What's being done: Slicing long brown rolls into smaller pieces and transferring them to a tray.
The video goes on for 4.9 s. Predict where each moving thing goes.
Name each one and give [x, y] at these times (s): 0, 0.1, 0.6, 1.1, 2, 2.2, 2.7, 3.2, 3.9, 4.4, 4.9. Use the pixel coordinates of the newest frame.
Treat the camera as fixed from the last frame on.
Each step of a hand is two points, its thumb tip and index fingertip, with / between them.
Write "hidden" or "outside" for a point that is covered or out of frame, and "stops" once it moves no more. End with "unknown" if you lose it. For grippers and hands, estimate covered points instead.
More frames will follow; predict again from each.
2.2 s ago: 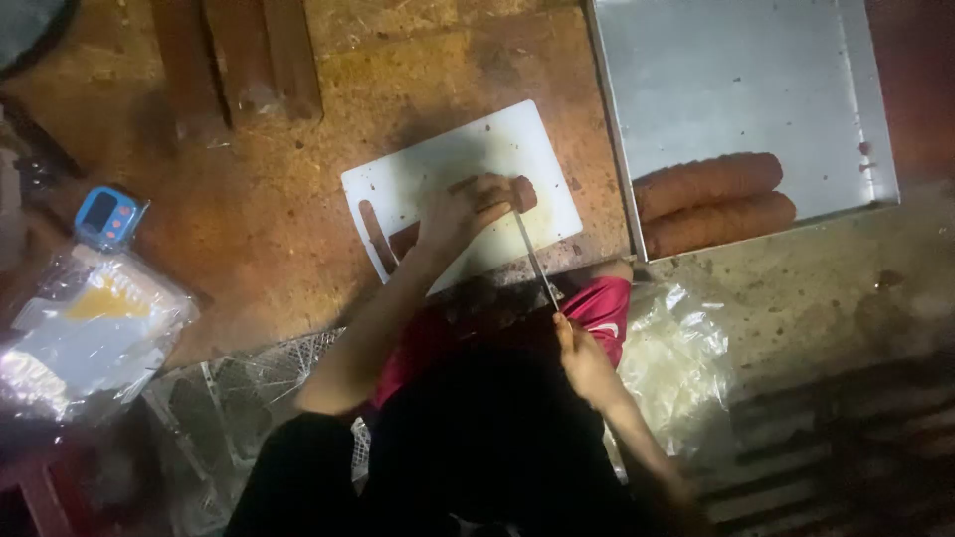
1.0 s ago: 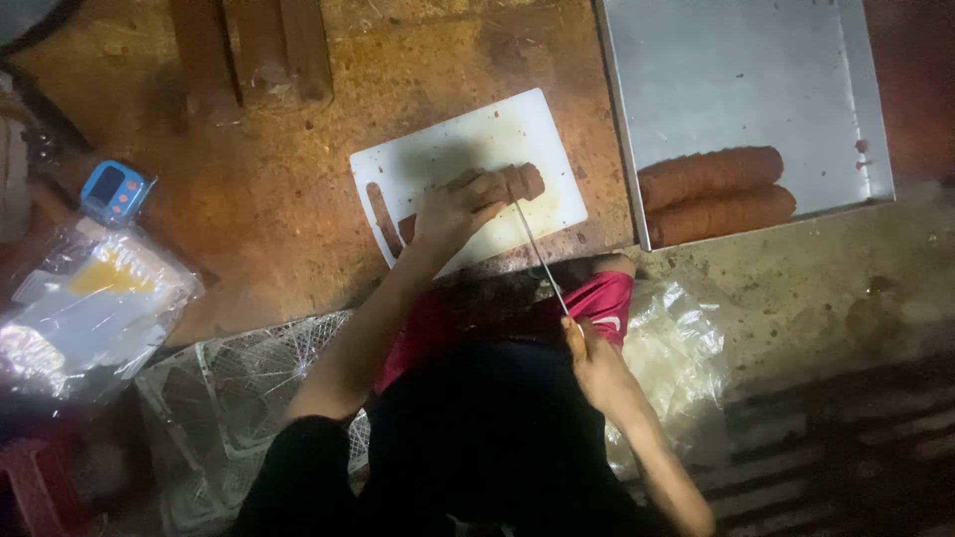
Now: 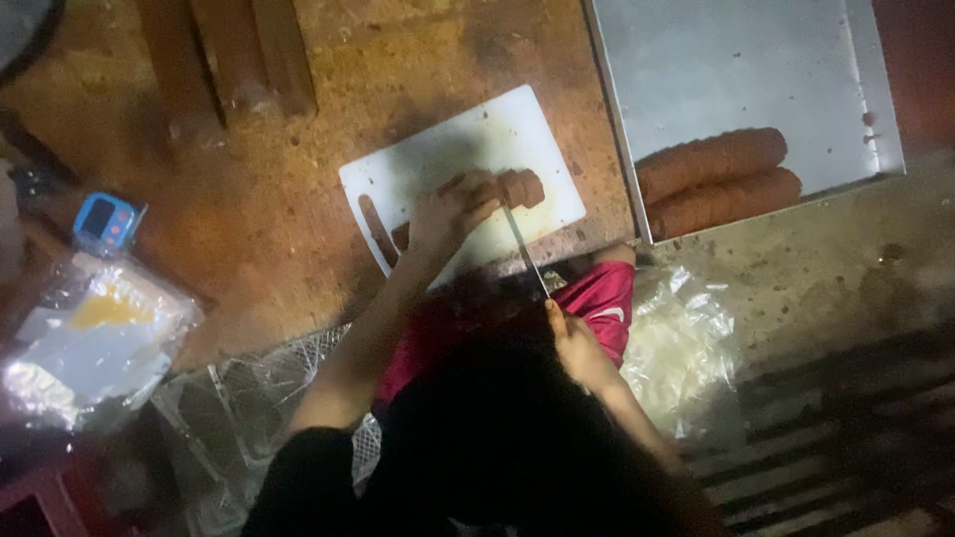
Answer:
white-handled knife: [530, 263] [531, 264] [529, 272] [490, 198] [531, 280] [515, 279] [492, 234] [485, 230] [499, 281] [473, 228] [480, 244]
left hand: [498, 193]/[492, 170] [491, 202]/[484, 184] [483, 211]/[479, 192] [484, 207]/[480, 181] [471, 219]/[458, 192] [471, 223]/[462, 197] [470, 214]/[466, 188] [475, 209]/[463, 185] [465, 234]/[455, 201] [454, 218]/[459, 197] [461, 227]/[453, 203]
right hand: [552, 298]/[548, 327] [547, 308]/[542, 345] [547, 316]/[551, 328] [513, 242]/[512, 266] [556, 324]/[556, 354] [535, 329]/[533, 341] [514, 274]/[508, 287] [503, 272]/[504, 287] [522, 327]/[524, 341] [496, 266]/[493, 285] [496, 286]/[497, 317]

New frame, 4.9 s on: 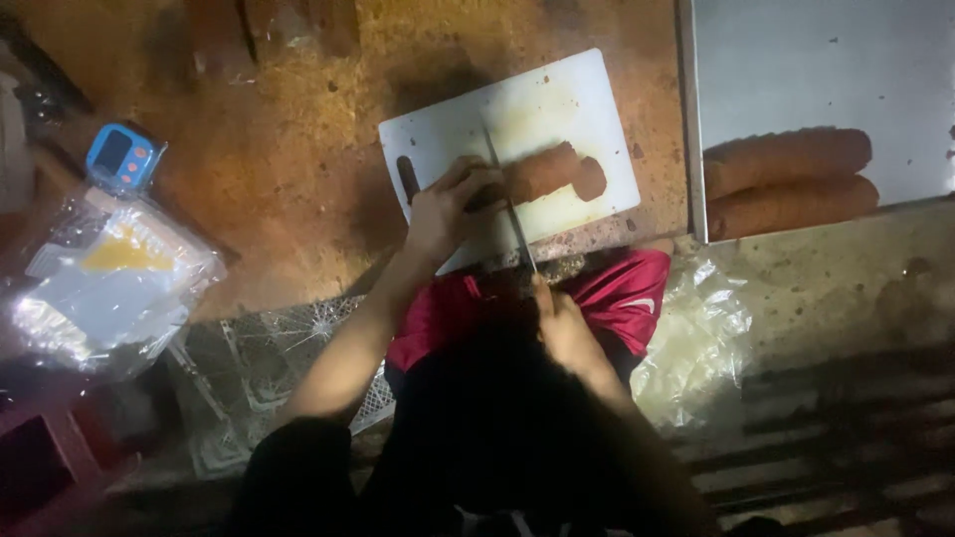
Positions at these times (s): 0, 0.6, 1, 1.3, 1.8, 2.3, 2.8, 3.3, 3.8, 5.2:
white-handled knife: [516, 227] [524, 254] [536, 274] [530, 281] [490, 190] [523, 274] [520, 281] [519, 273] [481, 212] [505, 275]
left hand: [501, 208]/[497, 182] [497, 220]/[485, 186] [499, 227]/[489, 190] [492, 223]/[484, 188] [488, 219]/[492, 187] [489, 216]/[487, 182] [471, 229]/[469, 199] [462, 224]/[472, 206] [474, 220]/[472, 196] [456, 232]/[453, 204]
right hand: [530, 273]/[525, 303] [539, 297]/[535, 341] [560, 332]/[558, 363] [552, 340]/[547, 366] [501, 219]/[499, 255] [544, 336]/[541, 351] [548, 338]/[559, 382] [546, 331]/[539, 336] [496, 250]/[501, 272] [535, 329]/[531, 353]

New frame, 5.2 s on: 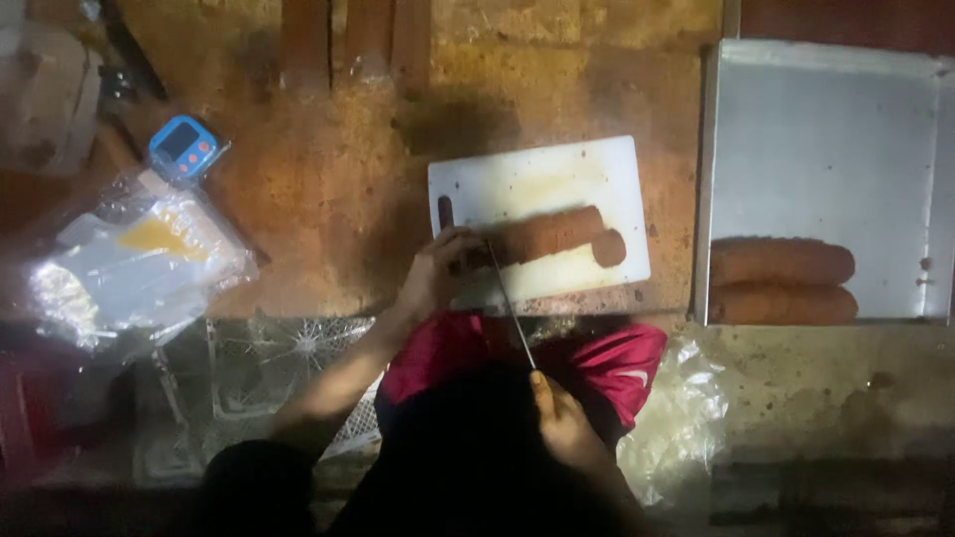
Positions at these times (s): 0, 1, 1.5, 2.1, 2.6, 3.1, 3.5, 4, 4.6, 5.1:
white-handled knife: [515, 321] [494, 274] [490, 262] [512, 320] [679, 271] [661, 220] [667, 260] stops
long brown roll: [534, 239] [534, 238] [539, 235] [539, 240] [545, 235] [540, 237] [542, 234] [546, 241] [547, 236] [636, 223]
left hand: [479, 272]/[482, 246] [477, 243]/[466, 214] [485, 244]/[473, 217] [493, 246]/[473, 213] [510, 267]/[504, 231] [517, 267]/[495, 221] [518, 264]/[503, 224] [516, 267]/[494, 231] [511, 275]/[495, 218] [597, 252]/[575, 204]
right hand: [537, 377]/[527, 401] [498, 307]/[512, 319] [495, 296]/[502, 299] [524, 368]/[523, 392] [658, 325]/[667, 332] [620, 294]/[645, 234] [614, 277]/[616, 212] [607, 252]/[595, 212] [593, 253]/[596, 196] [668, 248]/[683, 181]

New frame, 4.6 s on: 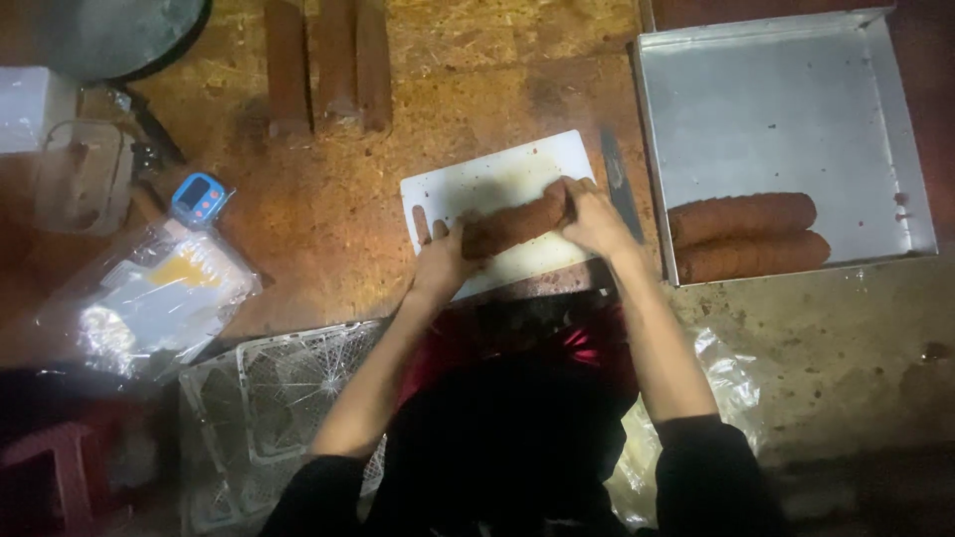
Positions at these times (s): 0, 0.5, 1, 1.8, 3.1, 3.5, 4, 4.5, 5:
white-handled knife: [621, 191] [621, 191] [621, 191] [621, 191] [621, 191] [621, 191] [641, 230] [633, 240] [593, 277]
long brown roll: [515, 225] [590, 202] [719, 190] [730, 187] stops
long brown roll: [373, 64] [373, 64] [373, 64] [372, 58] [508, 240] [508, 224] [518, 231] stops
clear plastic wrapper: hidden hidden hidden [368, 64] [758, 321] [711, 417] [711, 417] hidden hidden
left hand: [488, 264]/[466, 216] [568, 236]/[541, 197] [705, 193]/[670, 178] [388, 99]/[345, 47] [505, 249]/[498, 245] [529, 241]/[515, 202] [554, 243]/[542, 203] [560, 234]/[566, 219] [564, 233]/[562, 211]
right hand: [564, 237]/[558, 187] [625, 218]/[625, 155] [784, 182]/[775, 149] [724, 240]/[742, 212] [799, 410]/[789, 412] [675, 473]/[657, 474] [626, 291]/[650, 258] [633, 261]/[636, 273] [599, 329]/[599, 341]

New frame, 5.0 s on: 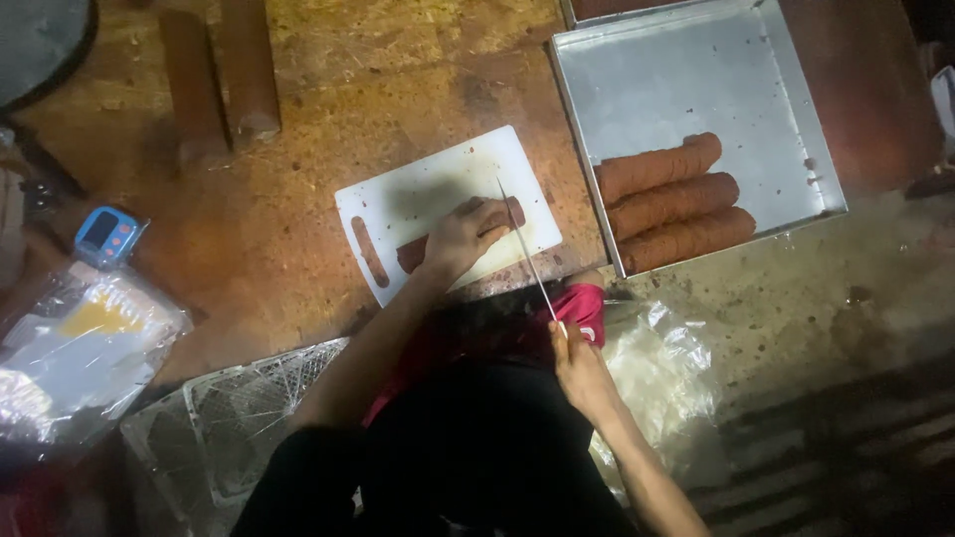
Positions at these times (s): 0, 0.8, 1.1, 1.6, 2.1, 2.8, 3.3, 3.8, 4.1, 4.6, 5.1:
white-handled knife: [536, 276] [522, 254] [518, 252] [531, 296] [499, 227] [534, 310] [506, 277] [497, 274] [520, 318] [484, 264] [485, 281]
left hand: [508, 231]/[503, 209] [512, 229]/[505, 207] [503, 230]/[499, 217] [495, 236]/[485, 224] [491, 233]/[491, 218] [479, 247]/[481, 219] [482, 239]/[481, 218] [480, 237]/[472, 209] [466, 248]/[464, 225] [469, 247]/[469, 225] [470, 241]/[463, 221]
right hand: [551, 323]/[554, 333] [541, 329]/[532, 292] [530, 297]/[528, 297] [545, 340]/[544, 356] [513, 261]/[501, 270] [558, 370]/[552, 396] [522, 319]/[519, 336] [511, 322]/[510, 328] [545, 376]/[547, 417] [507, 301]/[502, 317] [498, 314]/[496, 326]

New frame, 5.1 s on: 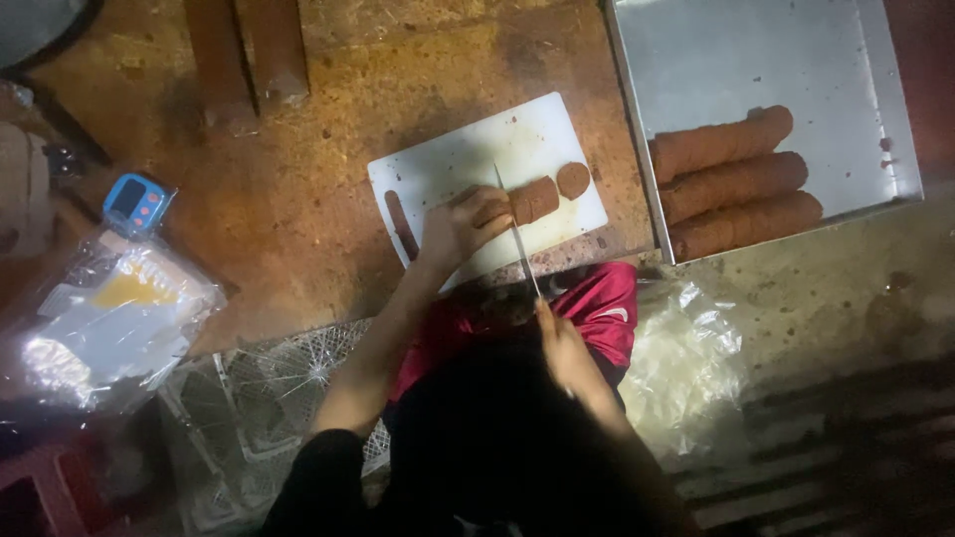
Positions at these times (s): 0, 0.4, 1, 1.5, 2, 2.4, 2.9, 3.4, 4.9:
white-handled knife: [525, 260] [549, 307] [487, 191] [533, 313] [520, 300] [470, 199] [519, 302] [508, 297] [495, 298]
left hand: [511, 216]/[504, 195] [490, 232]/[488, 214] [494, 231]/[492, 206] [495, 234]/[488, 201] [479, 242]/[476, 218] [486, 242]/[477, 208] [486, 243]/[464, 208] [470, 248]/[465, 220] [444, 251]/[451, 224]
right hand: [538, 295]/[532, 305] [572, 368]/[567, 384] [490, 217]/[493, 244] [555, 375]/[551, 385] [547, 356]/[539, 381] [483, 235]/[484, 281] [543, 352]/[542, 387] [527, 344]/[532, 366] [515, 347]/[520, 349]

